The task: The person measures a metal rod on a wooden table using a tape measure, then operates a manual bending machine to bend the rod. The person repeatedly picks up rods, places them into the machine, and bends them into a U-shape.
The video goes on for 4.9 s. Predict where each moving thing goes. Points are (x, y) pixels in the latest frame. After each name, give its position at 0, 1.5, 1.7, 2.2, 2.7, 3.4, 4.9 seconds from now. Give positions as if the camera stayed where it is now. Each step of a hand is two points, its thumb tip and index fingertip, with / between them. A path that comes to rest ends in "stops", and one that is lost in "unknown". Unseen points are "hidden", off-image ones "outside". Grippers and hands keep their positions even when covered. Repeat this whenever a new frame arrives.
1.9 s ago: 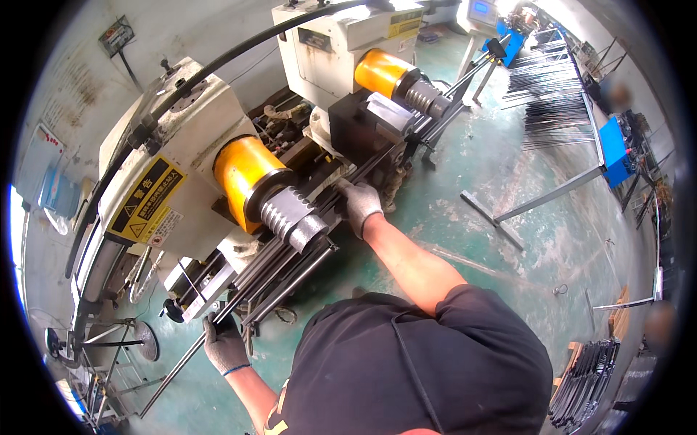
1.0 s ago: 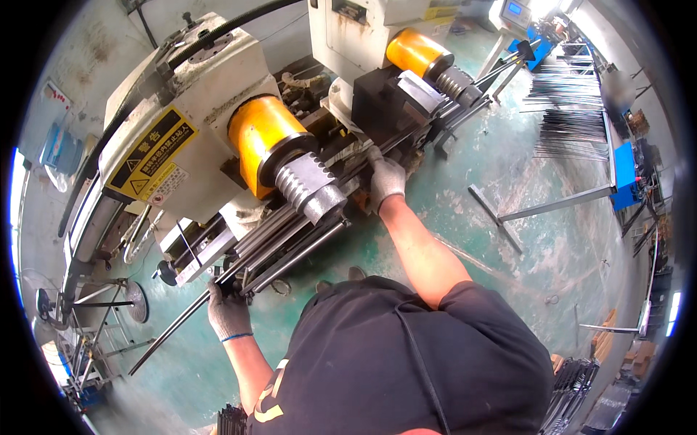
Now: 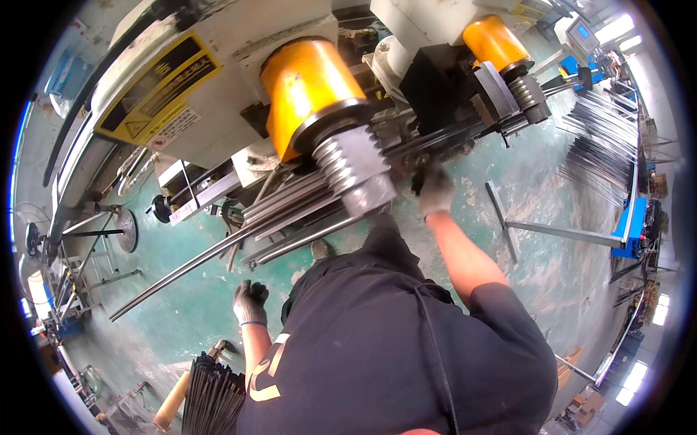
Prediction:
thin black metal rod: (403, 150) (403, 150) (403, 150) (403, 150) (472, 150) (449, 144) (437, 147)
thin black metal rod: (403, 152) (403, 152) (403, 152) (403, 152) (473, 154) (450, 147) (439, 150)
thin black metal rod: (403, 148) (403, 148) (403, 148) (403, 148) (471, 147) (448, 141) (436, 144)
left hand: (243, 280)/(247, 278) (222, 275)/(233, 262) (206, 276)/(222, 264) (129, 294)/(144, 271) unknown
right hand: (429, 165)/(427, 173) (467, 219)/(468, 221) (480, 200)/(479, 201) (569, 119)/(563, 120) (618, 45)/(622, 50) unknown

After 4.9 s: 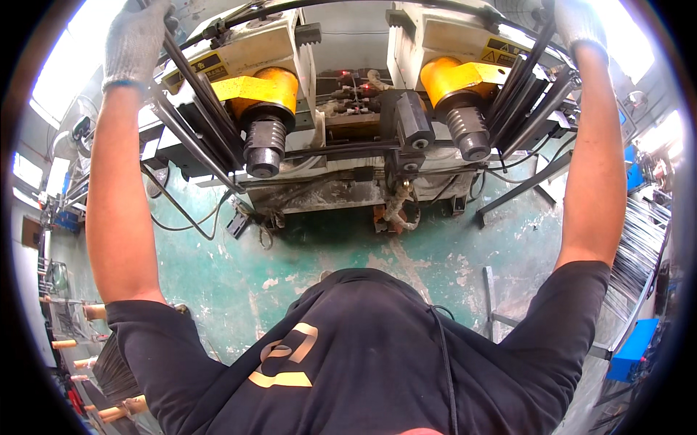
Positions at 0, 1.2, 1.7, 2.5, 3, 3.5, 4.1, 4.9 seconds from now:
thin black metal rod: (343, 149) (356, 157) (346, 187) (279, 397) (242, 430) outside (181, 433) (169, 417)
thin black metal rod: (343, 151) (356, 158) (347, 188) (279, 397) (242, 430) outside (182, 432) (169, 417)
thin black metal rod: (343, 147) (355, 155) (359, 175) (295, 363) (264, 404) (227, 420) (203, 411) (196, 403)
left hand: (163, 0)/(158, 2) (178, 17)/(175, 25) (130, 106)/(131, 99) (184, 409)/(178, 407) outside outside outside (143, 413)/(142, 412)

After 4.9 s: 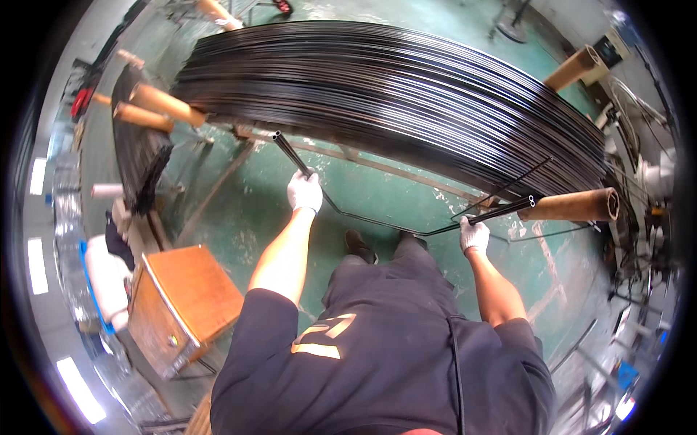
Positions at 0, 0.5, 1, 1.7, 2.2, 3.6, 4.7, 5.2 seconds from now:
thin black metal rod: (379, 223) (372, 187) (374, 184) (184, 267) (165, 304) (163, 391) (216, 426) (199, 389)
thin black metal rod: (379, 223) (371, 183) (372, 177) (177, 271) (151, 311) (177, 295) (114, 310) (137, 238)
thin black metal rod: (379, 222) (375, 200) stops
left hand: (315, 175)/(312, 172) (313, 148)/(310, 146) (301, 153)/(299, 152) (97, 300)/(105, 300) (128, 357)/(133, 354) (153, 427)/(157, 431) outside (159, 434)/outside
right hand: (464, 216)/(465, 216) (449, 194)/(452, 197) (446, 195)/(449, 200) (246, 97)/(247, 91) (134, 200)/(142, 203) (147, 271)/(149, 268) (90, 278)/(99, 277) (129, 216)/(135, 218)

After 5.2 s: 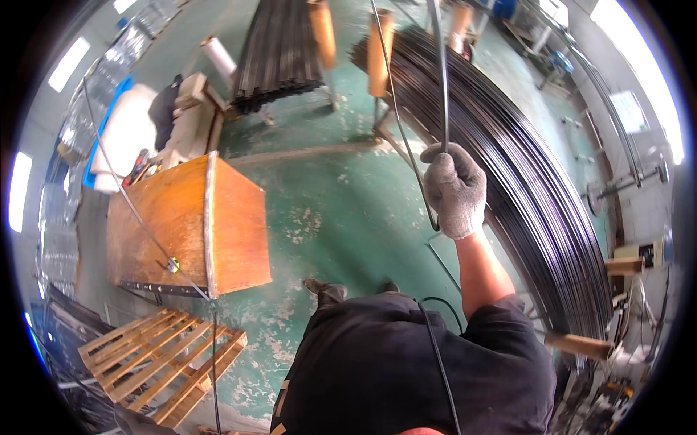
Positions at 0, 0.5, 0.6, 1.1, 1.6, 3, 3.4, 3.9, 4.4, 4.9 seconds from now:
thin black metal rod: (215, 370) (289, 336) (297, 342) (254, 332) (222, 324) (273, 270) (267, 268) (264, 243) (233, 219) (218, 220)
thin black metal rod: (419, 185) (435, 275) (430, 285) (424, 215) (382, 212) (400, 171) (369, 157) hidden hidden hidden
left hand: (117, 405)/(114, 403) (126, 315)/(135, 312) (132, 312)/(138, 308) (139, 289)/(141, 290) (143, 275)/(145, 277) (169, 239)/(174, 246) (133, 288)/(142, 287) (177, 301)/(178, 301) (183, 278)/(181, 286) (207, 248)/(207, 250)
right hand: (435, 154)/(422, 158) (543, 143)/(533, 149) (528, 151)/(514, 157) (481, 148)/(476, 153) (439, 168)/(438, 178) (460, 186)/(462, 196) (314, 173)/(316, 173) (238, 154)/(242, 155) (209, 158)/(213, 158) (197, 170)/(198, 167)

